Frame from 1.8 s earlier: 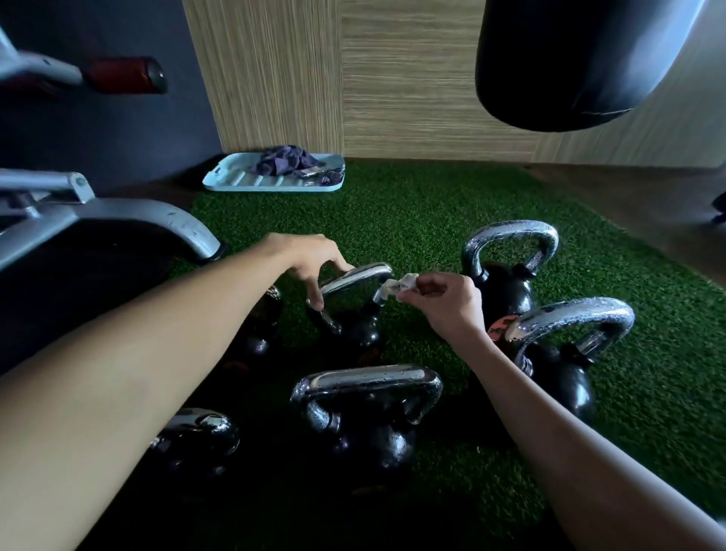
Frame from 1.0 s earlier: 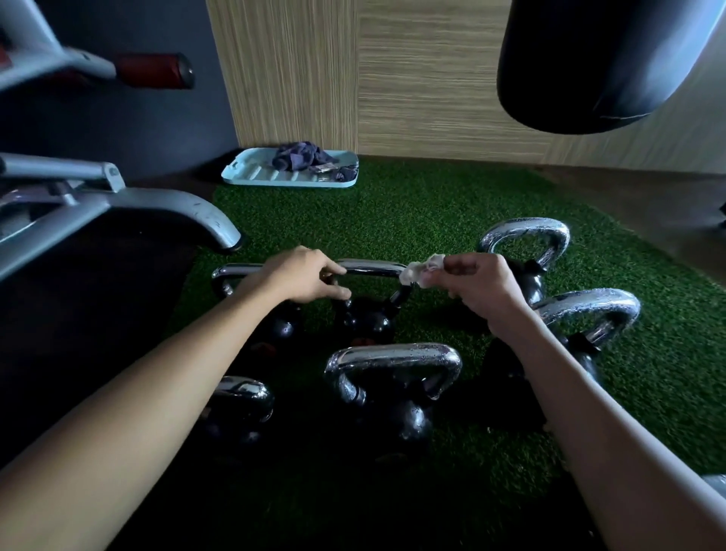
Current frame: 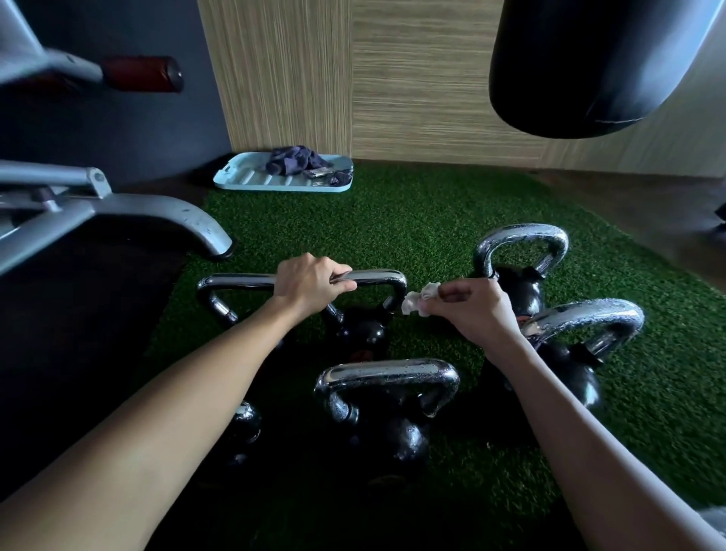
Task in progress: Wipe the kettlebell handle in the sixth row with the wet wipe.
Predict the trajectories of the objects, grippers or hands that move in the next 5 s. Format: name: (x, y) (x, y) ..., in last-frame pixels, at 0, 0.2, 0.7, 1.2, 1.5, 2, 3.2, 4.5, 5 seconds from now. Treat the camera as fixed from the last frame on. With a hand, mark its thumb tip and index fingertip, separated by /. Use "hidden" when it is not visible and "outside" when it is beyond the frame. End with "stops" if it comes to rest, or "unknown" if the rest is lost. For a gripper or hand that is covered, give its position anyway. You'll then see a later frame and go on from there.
crumpled white wet wipe: (419, 301) (412, 301) (393, 369) (401, 378) (371, 382) (402, 376) (413, 354) (417, 358) (387, 356)
small black kettlebell with chrome handle: (361, 318) (361, 320) (316, 403) stops
medium black kettlebell with chrome handle: (387, 418) (387, 418) (383, 422) (379, 437) (365, 439) (355, 444) (379, 451) (419, 428) (414, 420)
left hand: (358, 280)/(347, 262) (353, 284)/(351, 262) (361, 396)/(376, 365) (347, 395)/(361, 365) (317, 410)/(330, 378) (300, 421)/(313, 378) (409, 356)/(405, 329) (425, 361)/(422, 338) (396, 372)/(390, 345)
right hand: (417, 301)/(430, 294) (412, 303)/(424, 296) (391, 371)/(395, 358) (403, 385)/(403, 362) (375, 386)/(375, 360) (407, 397)/(411, 378) (407, 362)/(443, 343) (453, 400)/(453, 362) (453, 393)/(455, 365)

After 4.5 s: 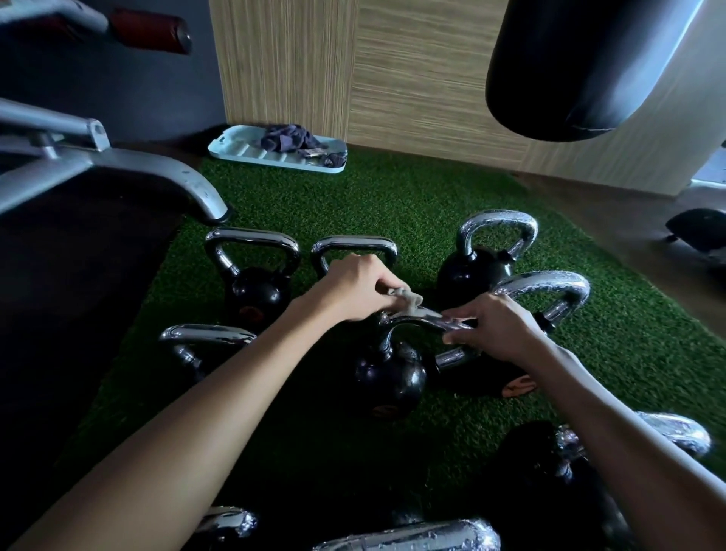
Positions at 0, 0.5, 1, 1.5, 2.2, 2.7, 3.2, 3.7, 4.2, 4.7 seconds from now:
crumpled white wet wipe: (406, 301) (381, 301) (369, 324) (344, 302) (363, 294) (408, 311) (404, 290) (418, 312) (419, 301) (404, 305)
medium black kettlebell with chrome handle: (403, 361) (398, 358) (399, 358) (393, 355) (366, 364) (370, 357) (371, 355) (378, 349) stops
left hand: (413, 302)/(411, 286) (388, 312)/(384, 293) (372, 335)/(372, 316) (349, 313)/(348, 291) (358, 305)/(368, 263) (320, 346)/(347, 294) (352, 386)/(360, 316) (375, 314)/(406, 284) (366, 328)/(398, 290) (366, 327)/(398, 289)
right hand: (433, 340)/(434, 312) (433, 336)/(435, 316) (434, 335)/(437, 313) (421, 328)/(422, 306) (365, 313)/(360, 292) (413, 321)/(413, 296) (408, 297)/(408, 275) (407, 316)/(420, 307) (410, 306)/(419, 298) (396, 308)/(407, 291)

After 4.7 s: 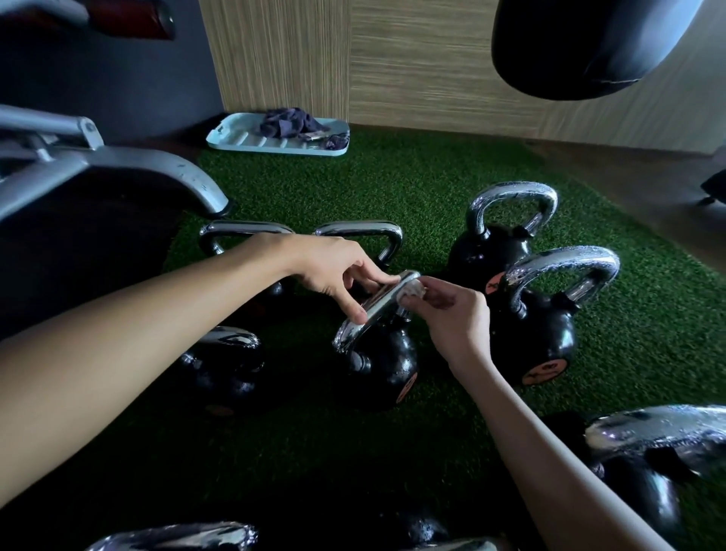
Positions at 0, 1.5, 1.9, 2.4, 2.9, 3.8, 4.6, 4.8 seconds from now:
crumpled white wet wipe: (411, 293) (372, 361) (445, 304) (436, 303) (418, 339) (416, 300) (322, 291) (323, 297)
medium black kettlebell with chrome handle: (380, 343) (370, 339) (375, 345) (369, 342) (364, 343) (368, 351) (341, 354) (338, 358)
left hand: (369, 321)/(402, 277) (362, 356)/(380, 280) (334, 332)/(380, 275) (346, 309)/(371, 264) (348, 275)/(372, 260) (387, 305)/(350, 263) (306, 339)/(305, 277) (299, 342)/(299, 278)
right hand: (401, 297)/(413, 278) (371, 365)/(373, 355) (437, 309)/(449, 299) (430, 322)/(432, 299) (408, 361)/(410, 334) (410, 315)/(414, 294) (319, 295)/(321, 280) (318, 298)/(318, 283)

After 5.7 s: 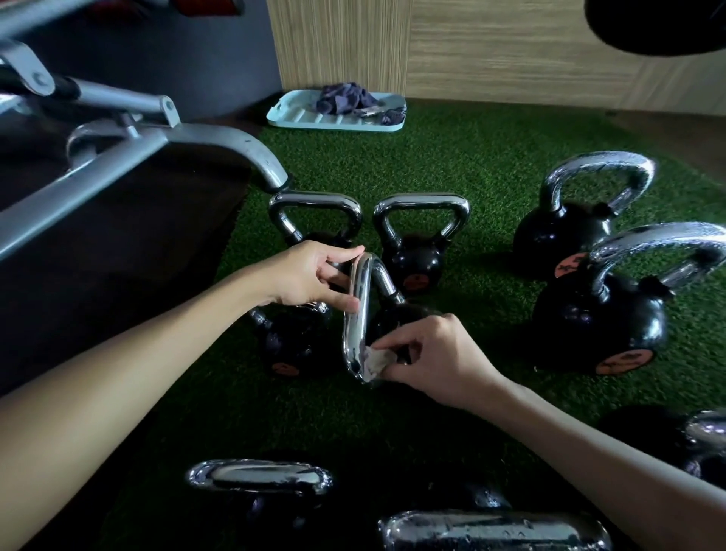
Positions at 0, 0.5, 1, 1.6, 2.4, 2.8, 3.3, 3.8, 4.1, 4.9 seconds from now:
crumpled white wet wipe: (378, 362) (396, 379) (388, 356) (369, 351) (369, 309) (383, 278) (447, 282) (499, 277) (499, 280) (515, 292)
medium black kettlebell with chrome handle: (391, 318) (392, 321) (390, 319) (388, 320) (384, 332) (391, 330) (425, 324) (440, 327) (438, 326) (431, 323)
left hand: (364, 306)/(365, 246) (365, 305)/(364, 243) (366, 307)/(367, 243) (361, 309)/(362, 245) (354, 311)/(357, 248) (363, 308)/(364, 247) (431, 284)/(421, 234) (491, 314)/(441, 260) (471, 326)/(442, 267) (404, 300)/(483, 265)
right hand: (374, 366)/(370, 348) (403, 383)/(391, 374) (388, 359)/(373, 348) (367, 360)/(356, 353) (360, 320)/(367, 300) (375, 284)/(385, 274) (433, 285)/(453, 278) (486, 282)/(505, 275) (485, 283)/(504, 277) (501, 306)/(521, 290)

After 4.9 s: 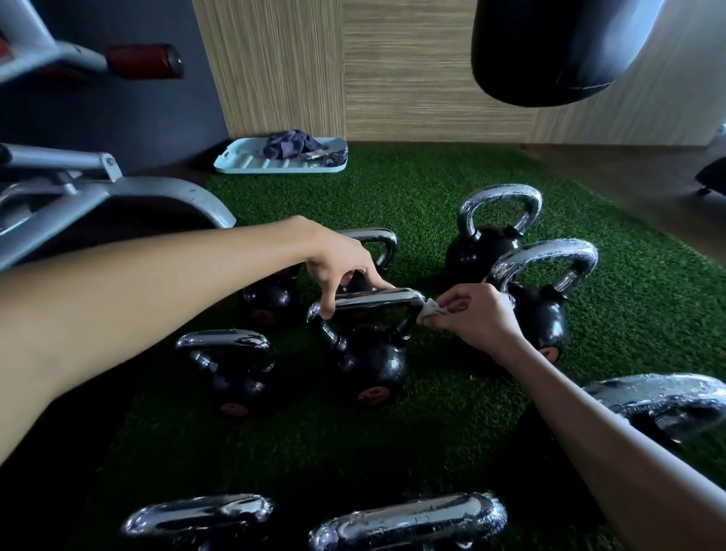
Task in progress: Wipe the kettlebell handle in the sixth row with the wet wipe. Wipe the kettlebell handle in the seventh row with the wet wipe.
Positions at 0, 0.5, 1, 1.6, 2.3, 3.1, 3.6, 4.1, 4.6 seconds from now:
crumpled white wet wipe: (431, 310) (424, 312) (424, 426) (393, 531) (426, 535) (481, 532) (536, 512) (496, 459) (402, 460)
larger black kettlebell with chrome handle: (408, 528) (408, 528) (408, 528) outside outside outside outside outside outside
left hand: (333, 328)/(402, 289) (364, 311)/(397, 274) (348, 436)/(365, 423) outside/(363, 517) outside/(355, 539) outside/(335, 542) outside/(415, 501) (492, 468)/(491, 439) (398, 481)/(412, 424)
right hand: (421, 323)/(436, 308) (419, 326)/(430, 308) (412, 449)/(425, 418) (388, 547)/(371, 498) outside/(417, 503) outside/(472, 511) (511, 537)/(533, 498) (487, 500)/(525, 442) (421, 550)/(419, 492)

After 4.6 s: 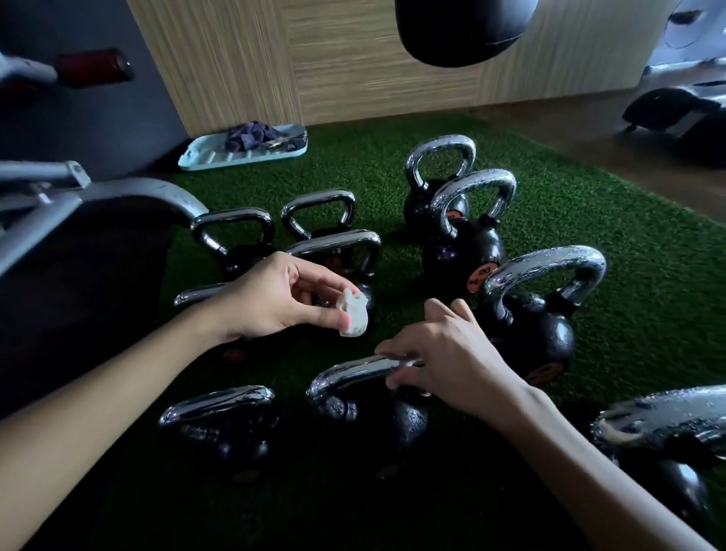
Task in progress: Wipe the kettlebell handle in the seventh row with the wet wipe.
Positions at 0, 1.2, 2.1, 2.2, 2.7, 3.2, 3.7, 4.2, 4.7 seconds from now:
crumpled white wet wipe: (353, 312) (397, 350) (324, 325) (332, 328) (430, 325) (446, 357) (428, 326) (412, 305) (377, 308)
larger black kettlebell with chrome handle: (375, 416) (422, 386) (365, 412) (371, 410) (371, 410) (375, 394) (375, 382) (370, 372) (364, 367)
left hand: (350, 322)/(358, 292) (408, 369)/(405, 342) (324, 341)/(332, 307) (333, 345)/(339, 311) (392, 361)/(413, 301) (390, 352)/(418, 326) (383, 318)/(405, 303) (377, 298)/(395, 292) (371, 299)/(396, 290)
right hand: (378, 379)/(376, 349) (468, 359)/(459, 322) (369, 390)/(365, 345) (373, 372)/(374, 315) (428, 330)/(426, 319) (439, 357)/(455, 349) (422, 330)/(438, 320) (406, 307)/(419, 297) (372, 311)/(387, 298)

